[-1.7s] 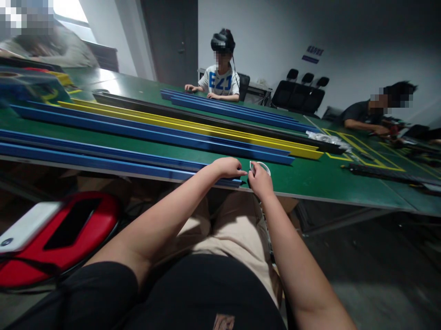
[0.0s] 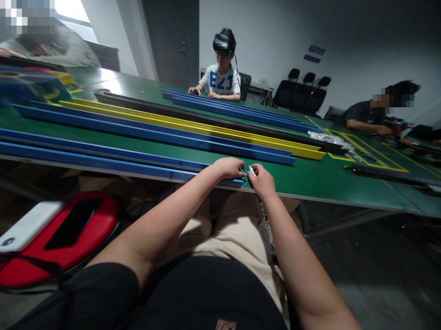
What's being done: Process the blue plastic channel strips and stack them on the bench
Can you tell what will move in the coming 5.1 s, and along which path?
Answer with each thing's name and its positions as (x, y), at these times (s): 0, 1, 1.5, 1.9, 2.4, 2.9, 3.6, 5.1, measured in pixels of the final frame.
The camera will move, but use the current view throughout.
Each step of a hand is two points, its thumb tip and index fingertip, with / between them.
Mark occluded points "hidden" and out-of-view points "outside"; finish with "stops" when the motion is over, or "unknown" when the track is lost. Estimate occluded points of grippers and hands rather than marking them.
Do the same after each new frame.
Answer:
blue plastic channel strip: (121, 160) (114, 161) (115, 162) (105, 160) (101, 159) (93, 156) (169, 164) (273, 180)
white tape roll: (253, 171) (252, 144) stops
left hand: (246, 175)/(242, 171) (245, 176)/(242, 174) (241, 173)/(243, 173) (234, 173)/(240, 170) (208, 165)/(204, 169) (200, 173)/(195, 161) (230, 179)/(223, 166) (228, 176)/(223, 161)
right hand: (249, 172)/(251, 167) (258, 144)/(262, 142) (238, 157)/(238, 149) (221, 167)/(229, 156) (213, 166)/(220, 169) (214, 165)/(219, 169) (291, 172)/(289, 177) (294, 172)/(289, 175)

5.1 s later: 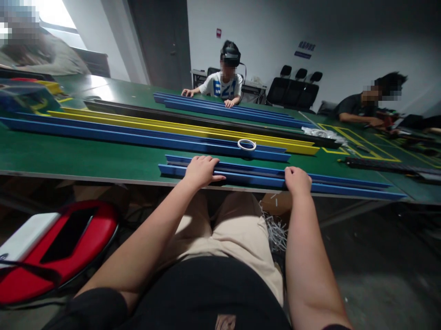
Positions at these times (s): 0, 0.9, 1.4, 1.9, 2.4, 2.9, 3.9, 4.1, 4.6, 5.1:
blue plastic channel strip: (269, 179) (293, 179) (312, 181) stops
left hand: (224, 178)/(218, 162) (213, 175)/(210, 160) (229, 177)/(227, 161) (220, 178)/(221, 160) (221, 173)/(217, 170) (222, 175)/(219, 169) (222, 175)/(219, 171) (220, 177)/(220, 171) stops
right hand: (289, 170)/(285, 173) (284, 168)/(281, 171) (267, 166)/(264, 168) (260, 167)/(257, 166) stops

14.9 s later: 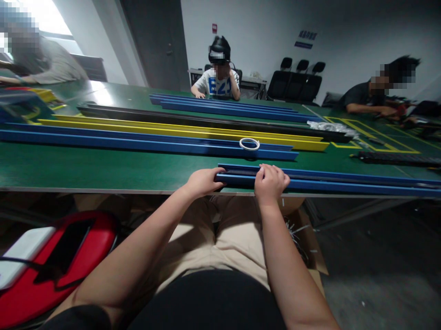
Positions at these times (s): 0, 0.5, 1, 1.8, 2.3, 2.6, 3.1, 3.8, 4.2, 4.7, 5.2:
blue plastic channel strip: (323, 182) (323, 182) (323, 182) (323, 182) (324, 182) (325, 182) (327, 182) (331, 183) (334, 183) stops
left hand: (224, 183)/(225, 173) (225, 183)/(225, 174) (225, 183)/(225, 171) (224, 183)/(224, 174) (225, 184)/(220, 173) (225, 184)/(220, 174) (220, 172)/(222, 180) (225, 169)/(222, 177) (231, 171)/(230, 174) (234, 171)/(231, 178) (239, 173)/(247, 170)
right hand: (263, 170)/(260, 166) (263, 170)/(260, 167) (264, 170)/(260, 167) (263, 169)/(260, 167) (264, 170)/(260, 167) (264, 170)/(260, 166) (263, 170)/(261, 166) (264, 170)/(261, 166) (264, 171)/(261, 166) (263, 169)/(260, 167) (246, 172)/(243, 170)

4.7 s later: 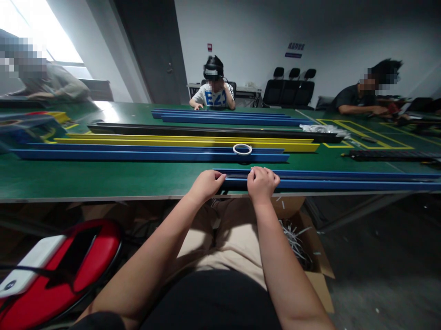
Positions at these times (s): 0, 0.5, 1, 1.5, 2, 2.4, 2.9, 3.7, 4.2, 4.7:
blue plastic channel strip: (317, 181) (317, 180) (318, 180) (307, 182) (287, 181) (275, 181) (276, 182) (238, 182) (242, 182) (238, 181)
white tape backing strip: hidden hidden (261, 168) (258, 182) (255, 176) (257, 175) (258, 180) (243, 177) (249, 180) (260, 177)
left hand: (226, 175)/(225, 181) (230, 176)/(237, 173) (250, 181)/(243, 164) (229, 185)/(221, 172) (194, 181)/(191, 168) (237, 186)/(234, 170) (253, 186)/(242, 174) (206, 185)/(202, 171) (216, 188)/(209, 174) (259, 188)/(247, 176)
right hand: (254, 171)/(251, 169) (237, 175)/(235, 173) (261, 167)/(261, 163) (255, 185)/(257, 178) (262, 172)/(267, 180) (266, 166)/(273, 173) (262, 174)/(264, 176) (258, 175)/(260, 183) (259, 166)/(266, 175) (259, 171)/(260, 174)

